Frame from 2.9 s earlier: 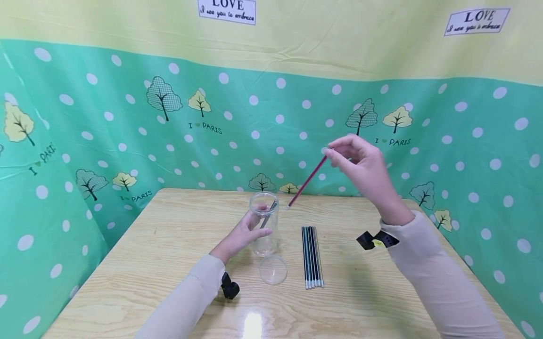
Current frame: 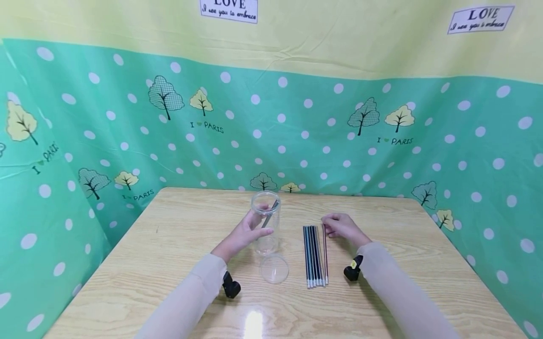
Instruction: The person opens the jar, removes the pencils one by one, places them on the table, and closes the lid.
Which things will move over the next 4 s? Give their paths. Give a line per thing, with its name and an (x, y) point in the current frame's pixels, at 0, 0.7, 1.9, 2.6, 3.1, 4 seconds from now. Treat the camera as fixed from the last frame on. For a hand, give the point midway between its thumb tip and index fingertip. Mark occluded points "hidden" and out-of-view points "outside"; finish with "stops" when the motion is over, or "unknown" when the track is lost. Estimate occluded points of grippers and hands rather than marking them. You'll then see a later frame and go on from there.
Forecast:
right hand: (320, 221) (317, 227) (316, 227) (314, 216) (305, 208) (283, 203)

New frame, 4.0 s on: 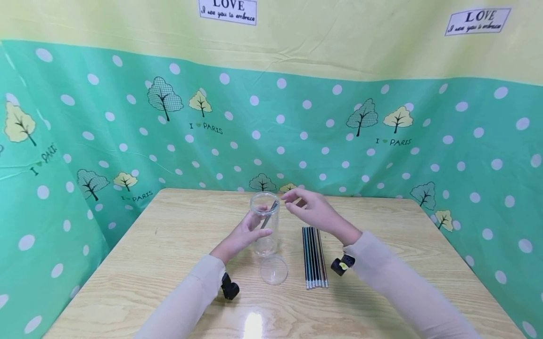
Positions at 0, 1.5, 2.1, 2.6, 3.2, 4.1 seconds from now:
red striped pencil: hidden (263, 221) (261, 221) (262, 222) (263, 222) (271, 210)
right hand: (282, 204) (264, 202) (260, 203) (260, 204) (261, 202) (272, 180)

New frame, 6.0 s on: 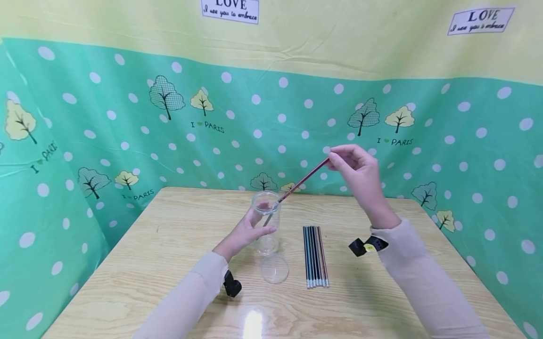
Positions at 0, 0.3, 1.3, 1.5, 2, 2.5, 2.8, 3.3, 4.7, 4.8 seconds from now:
red striped pencil: (301, 183) (312, 180) (330, 203) (331, 209) (331, 226) (332, 240) (331, 247) (328, 250) (325, 257) (325, 257)
right hand: (329, 154) (337, 154) (340, 163) (337, 168) (331, 187) (328, 204) (326, 211) (323, 218) (318, 229) (318, 228)

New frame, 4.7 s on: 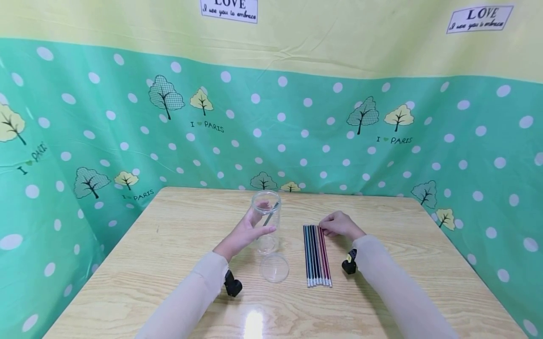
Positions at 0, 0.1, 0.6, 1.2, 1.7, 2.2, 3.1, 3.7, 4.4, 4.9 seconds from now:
right hand: (318, 227) (318, 227) (319, 223) (310, 209) (295, 205) (284, 201) (275, 202) (268, 202) (263, 202) (261, 202)

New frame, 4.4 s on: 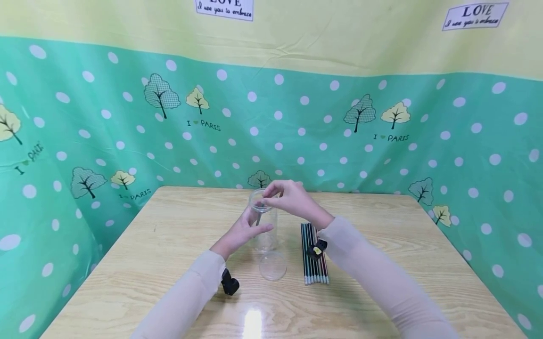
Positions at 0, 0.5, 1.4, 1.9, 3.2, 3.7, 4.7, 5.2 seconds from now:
teal pencil: (259, 219) (258, 223) (265, 213) (270, 206) (290, 195) (303, 192) (331, 212) (333, 223)
right hand: (259, 201) (258, 200) (271, 189) (284, 183) (321, 183) (338, 183) (349, 177) (341, 186)

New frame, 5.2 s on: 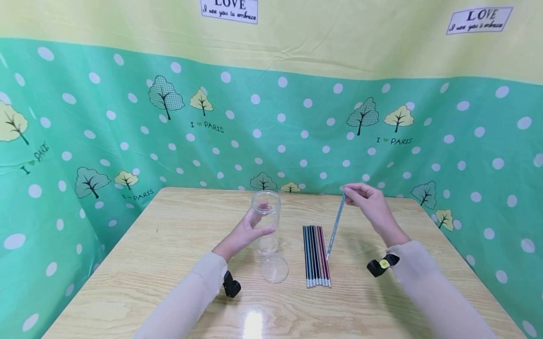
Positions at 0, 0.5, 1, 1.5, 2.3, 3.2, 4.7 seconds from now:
teal pencil: (336, 226) (335, 243) (332, 251) (331, 255) stops
right hand: (343, 189) (334, 203) (328, 214) (325, 223) (321, 228) (321, 226) (276, 258)

